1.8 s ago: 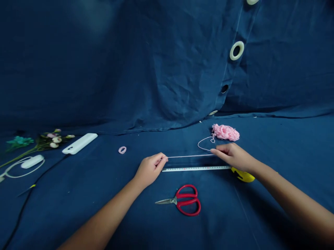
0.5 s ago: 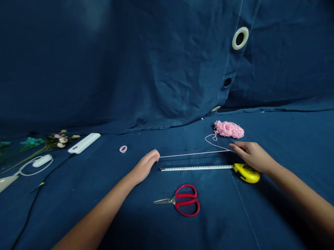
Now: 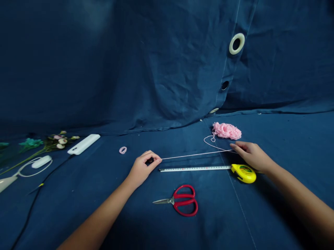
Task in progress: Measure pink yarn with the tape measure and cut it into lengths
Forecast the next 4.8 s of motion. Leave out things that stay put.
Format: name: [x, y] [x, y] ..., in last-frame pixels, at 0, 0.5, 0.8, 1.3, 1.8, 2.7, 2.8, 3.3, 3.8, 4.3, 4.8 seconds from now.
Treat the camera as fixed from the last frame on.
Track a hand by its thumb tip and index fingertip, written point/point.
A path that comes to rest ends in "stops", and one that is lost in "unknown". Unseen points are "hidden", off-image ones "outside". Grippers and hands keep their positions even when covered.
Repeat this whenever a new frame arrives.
red-handled scissors: [179, 201] [179, 201] [179, 201] [179, 201] [179, 201] [179, 201] [179, 201] [172, 214] [177, 189] stops
length of pink yarn: [196, 155] [197, 162] [197, 165] [196, 166] [197, 166] [211, 154] [198, 157] [164, 169] [163, 169] stops
left hand: [161, 160]/[160, 163] [161, 169]/[162, 169] [161, 169]/[162, 170] [161, 168]/[161, 170] [162, 164]/[162, 164] [210, 150]/[209, 155] [194, 149]/[193, 155] [152, 161]/[153, 165] [153, 159]/[154, 164] [154, 159]/[155, 163] [155, 160]/[158, 164]
right hand: [230, 146]/[239, 155] [233, 154]/[239, 159] [235, 156]/[238, 160] [237, 159]/[240, 163] [236, 158]/[239, 162] [228, 160]/[228, 161] [211, 181]/[211, 179] [182, 217]/[180, 211] [176, 184]/[171, 198] [177, 180]/[176, 202] [176, 181]/[174, 201]

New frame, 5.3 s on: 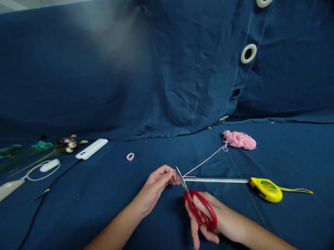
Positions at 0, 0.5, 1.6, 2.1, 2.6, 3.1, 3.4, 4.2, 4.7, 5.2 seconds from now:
red-handled scissors: [194, 201] [192, 200] [196, 203] [183, 229] [191, 224] [183, 221] [182, 212] stops
length of pink yarn: [187, 177] [186, 178] [189, 177] [183, 176] [180, 177] [180, 177] [173, 174] [172, 172] [190, 165] [188, 172]
left hand: [173, 171]/[174, 179] [176, 174]/[172, 184] [182, 179]/[183, 188] [168, 165]/[169, 168] [166, 164]/[167, 165] [164, 163]/[165, 162] [161, 160]/[161, 158] [159, 162]/[161, 158] [160, 158]/[162, 157] [158, 161]/[159, 154]
right hand: [194, 192]/[184, 215] [191, 192]/[182, 212] [204, 206]/[191, 213] outside/[187, 246] [196, 229]/[196, 225] [188, 241]/[181, 227] [184, 192]/[177, 194] [181, 173]/[182, 180] [217, 160]/[225, 169] [225, 172]/[221, 170]

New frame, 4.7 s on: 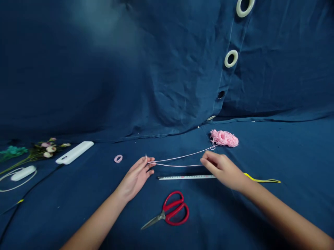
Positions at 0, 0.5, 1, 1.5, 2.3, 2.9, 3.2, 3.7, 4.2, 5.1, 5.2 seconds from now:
length of pink yarn: [176, 166] [176, 172] [176, 173] [175, 173] [181, 185] [179, 185] [183, 181] [190, 172] [188, 166] [197, 177] [197, 176]
left hand: [149, 160]/[150, 159] [146, 163]/[147, 156] [156, 170]/[156, 172] [155, 168]/[157, 169] [170, 189]/[178, 187] [175, 189]/[176, 191] [174, 190]/[176, 192] [166, 180]/[170, 180] [159, 169]/[161, 164] [166, 178]/[165, 183] [167, 178]/[166, 183]
right hand: [201, 160]/[209, 168] [210, 170]/[206, 169] [204, 181]/[198, 179] [202, 187]/[193, 178] [191, 201]/[180, 182] [192, 204]/[183, 196] [195, 189]/[186, 181] [210, 167]/[203, 161] [215, 165]/[213, 167] [226, 168]/[228, 173] [227, 169]/[228, 173]

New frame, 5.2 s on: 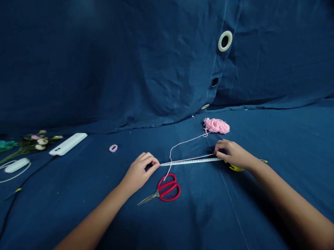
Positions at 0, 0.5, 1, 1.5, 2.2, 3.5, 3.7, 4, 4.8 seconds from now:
length of pink yarn: [187, 160] [184, 161] [180, 162] [184, 163] [175, 162] [180, 161] [181, 175] [175, 147] [182, 152]
left hand: [159, 163]/[158, 167] [159, 163]/[159, 167] [159, 163]/[157, 167] [165, 169]/[166, 174] [150, 157]/[154, 158] [162, 170]/[164, 173] [172, 185]/[180, 184] [149, 153]/[151, 156] [157, 163]/[156, 162]
right hand: [216, 153]/[216, 156] [210, 155]/[207, 152] [202, 160]/[202, 162] [202, 162]/[202, 164] [202, 163]/[202, 165] [186, 189]/[177, 171] [185, 185]/[174, 164] [203, 149]/[196, 142] [215, 143]/[208, 142]

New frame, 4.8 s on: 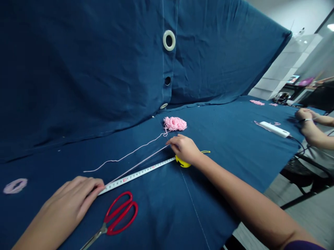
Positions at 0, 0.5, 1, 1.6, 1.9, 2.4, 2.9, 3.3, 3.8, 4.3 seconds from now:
yellow tape measure: [183, 162] [183, 162] [183, 162] [169, 158] [169, 155] [172, 158] [168, 159] [171, 161] [176, 174] [176, 174]
length of pink yarn: [138, 165] [138, 166] [134, 163] [135, 172] [134, 172] [136, 173] [133, 173] [134, 173] [137, 172] [138, 171]
left hand: [101, 191]/[103, 189] [94, 188]/[93, 190] [92, 188]/[92, 190] [91, 188]/[91, 194] [88, 187]/[89, 193] [88, 188]/[90, 192] [87, 187]/[89, 190] [91, 189]/[90, 194] stops
right hand: [173, 145]/[167, 145] [174, 145]/[174, 151] [172, 144]/[169, 148] [173, 168]/[170, 154] [171, 159]/[169, 158] [170, 167]/[170, 161] [162, 167]/[163, 160] [170, 147]/[181, 156] [177, 161]/[185, 162] [174, 159]/[184, 158]

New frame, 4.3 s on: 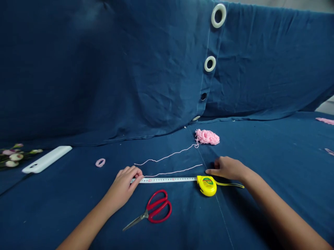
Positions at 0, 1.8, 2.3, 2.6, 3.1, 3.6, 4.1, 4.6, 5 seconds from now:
yellow tape measure: [207, 185] [207, 185] [205, 165] [208, 168] [211, 165] [210, 165] [209, 165] [209, 165] [208, 168]
length of pink yarn: [173, 172] [173, 174] [166, 174] [169, 172] stops
left hand: [143, 176]/[141, 180] [142, 176]/[140, 179] [140, 173]/[139, 178] [133, 170]/[137, 175] [133, 182]/[137, 176] [137, 179]/[136, 178] [138, 180]/[137, 178] [139, 179]/[133, 181] [138, 176]/[136, 181]
right hand: [206, 170]/[216, 171] [218, 212]/[209, 179] [203, 168]/[198, 164] [203, 171]/[199, 168] [207, 165]/[203, 165] [207, 164]/[204, 164] [207, 165]/[203, 163] [200, 169]/[202, 165] [199, 172]/[200, 165]

